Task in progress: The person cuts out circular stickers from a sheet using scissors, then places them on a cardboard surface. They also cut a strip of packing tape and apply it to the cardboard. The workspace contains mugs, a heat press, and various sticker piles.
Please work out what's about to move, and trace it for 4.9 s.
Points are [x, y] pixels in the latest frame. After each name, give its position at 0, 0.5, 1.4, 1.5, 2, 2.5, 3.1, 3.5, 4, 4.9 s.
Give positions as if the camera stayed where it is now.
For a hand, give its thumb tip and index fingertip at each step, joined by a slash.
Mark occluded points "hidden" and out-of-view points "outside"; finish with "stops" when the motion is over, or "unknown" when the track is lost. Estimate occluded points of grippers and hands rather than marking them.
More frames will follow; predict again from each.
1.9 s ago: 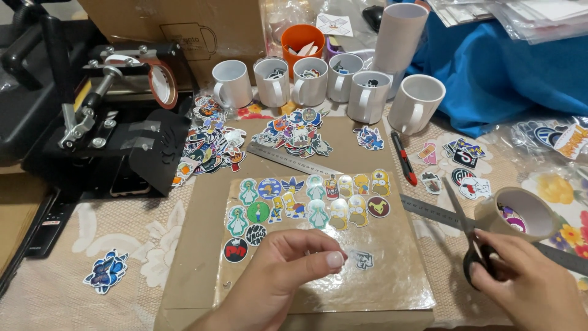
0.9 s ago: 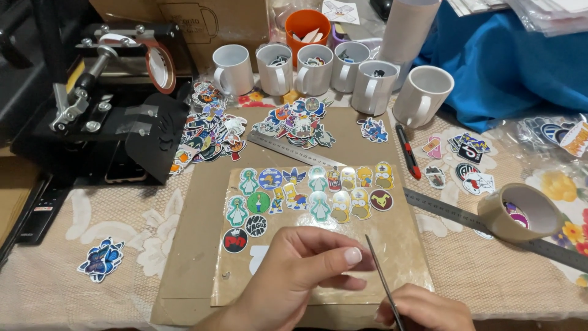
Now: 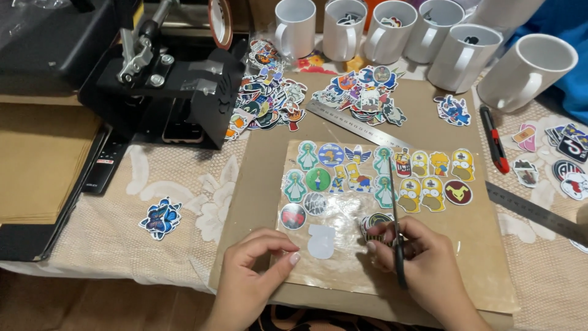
black-handled scissors: [397, 230] [443, 230] [449, 219] [453, 219] [458, 218] [459, 221] [459, 227] [449, 226] [469, 292] [466, 297]
black and green sticker with white back: [378, 227] [398, 230] [397, 215] [398, 213] [406, 203] [408, 206] [401, 212] [390, 216] [347, 232] hidden
left hand: [296, 255]/[296, 253] [358, 256]/[381, 231] [383, 220]/[373, 195] [383, 219]/[377, 202] [411, 218]/[412, 212] [409, 221]/[412, 212] [390, 216]/[362, 187] [400, 213]/[385, 191] [355, 230]/[354, 200] [416, 233]/[421, 227]
right hand: [371, 247]/[389, 248] [418, 242]/[421, 233] [410, 227]/[435, 228] [415, 223]/[439, 226] [420, 215]/[438, 219] [421, 221]/[440, 222] [413, 225]/[442, 231] [409, 229]/[434, 232] outside/[454, 324] outside/[446, 301]

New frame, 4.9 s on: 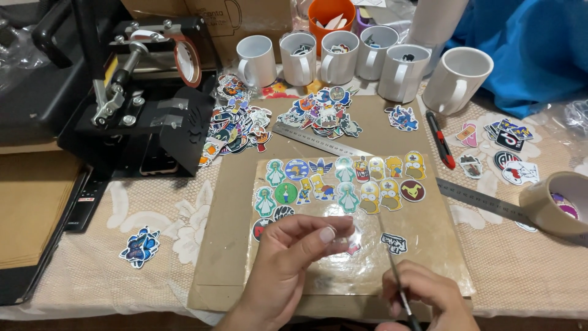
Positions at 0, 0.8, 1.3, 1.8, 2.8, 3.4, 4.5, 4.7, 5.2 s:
black-handled scissors: [401, 290] [383, 289] [372, 240] [344, 219] [385, 224] [386, 221] [382, 227] [367, 233] [383, 283]
strip of clear tape: [342, 234] [349, 233] [323, 238] hidden hidden hidden hidden hidden hidden
round maroon Pikachu sticker: [343, 229] [343, 229] [343, 229] [338, 225] [346, 242] [346, 238] [341, 247] [334, 243] [342, 237]
left hand: [332, 234]/[339, 227] [344, 234]/[348, 229] [323, 239]/[320, 231] [299, 246]/[297, 244] [345, 260]/[348, 255] [345, 265]/[348, 245] [331, 248]/[325, 224] [322, 243]/[320, 235] [290, 226]/[296, 222]
right hand: [377, 329]/[386, 296] [359, 329]/[367, 302] [351, 254]/[359, 251] [342, 245]/[347, 229] [357, 235]/[374, 231] [358, 233]/[375, 227] [349, 239]/[368, 235] [337, 246]/[357, 241] [362, 314]/[370, 290]

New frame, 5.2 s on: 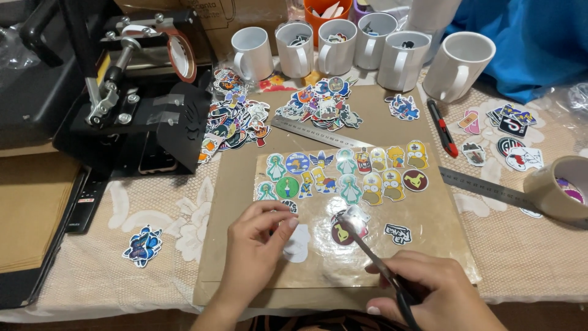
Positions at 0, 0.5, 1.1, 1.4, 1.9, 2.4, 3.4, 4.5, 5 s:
black-handled scissors: [388, 274] [384, 278] [440, 239] [450, 198] [466, 219] stops
round maroon Pikachu sticker: [345, 232] [345, 232] [345, 232] [345, 232] [336, 224] [337, 253] [343, 268] [293, 238] [293, 238]
left hand: [292, 220]/[298, 216] [338, 231]/[339, 228] [314, 207]/[315, 207] [302, 213]/[304, 214] [281, 218]/[285, 217] [327, 275]/[333, 263] [307, 284]/[301, 280] [292, 274]/[288, 273] [295, 275]/[291, 270]
right hand: [367, 306]/[375, 281] [374, 314]/[376, 291] [434, 270]/[438, 221] [462, 233]/[456, 229] [336, 237]/[334, 226] [338, 233]/[347, 263] [344, 238]/[372, 278] [353, 236]/[351, 220] [350, 231]/[349, 221]

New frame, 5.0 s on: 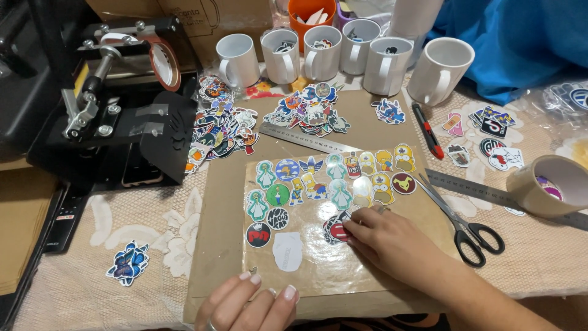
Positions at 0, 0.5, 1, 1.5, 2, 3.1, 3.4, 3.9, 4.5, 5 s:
red sticker with white back: [341, 231] [341, 231] [341, 229] [348, 213] [357, 260] [381, 303] [386, 305] [396, 306] [353, 263] [354, 263]
left hand: [295, 294]/[290, 290] [296, 298]/[293, 292] [296, 296]/[294, 292] [313, 282]/[312, 284] [347, 306]/[345, 301] [332, 309]/[318, 302] [358, 317]/[337, 300] [312, 274]/[325, 256] [341, 271]/[330, 273] [348, 276]/[344, 252]
right hand: [346, 242]/[345, 231] [346, 243]/[347, 229] [362, 240]/[344, 226] [361, 220]/[352, 204] [364, 262]/[355, 246] [375, 299]/[365, 305] [369, 306]/[376, 307] [378, 294]/[381, 301] [387, 261]/[387, 263] [360, 273]/[363, 275]

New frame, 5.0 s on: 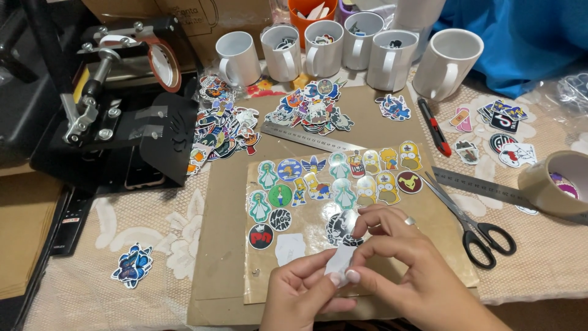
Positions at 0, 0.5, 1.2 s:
right hand: [349, 272]/[354, 275] [345, 269]/[353, 265] [346, 259]/[356, 267]

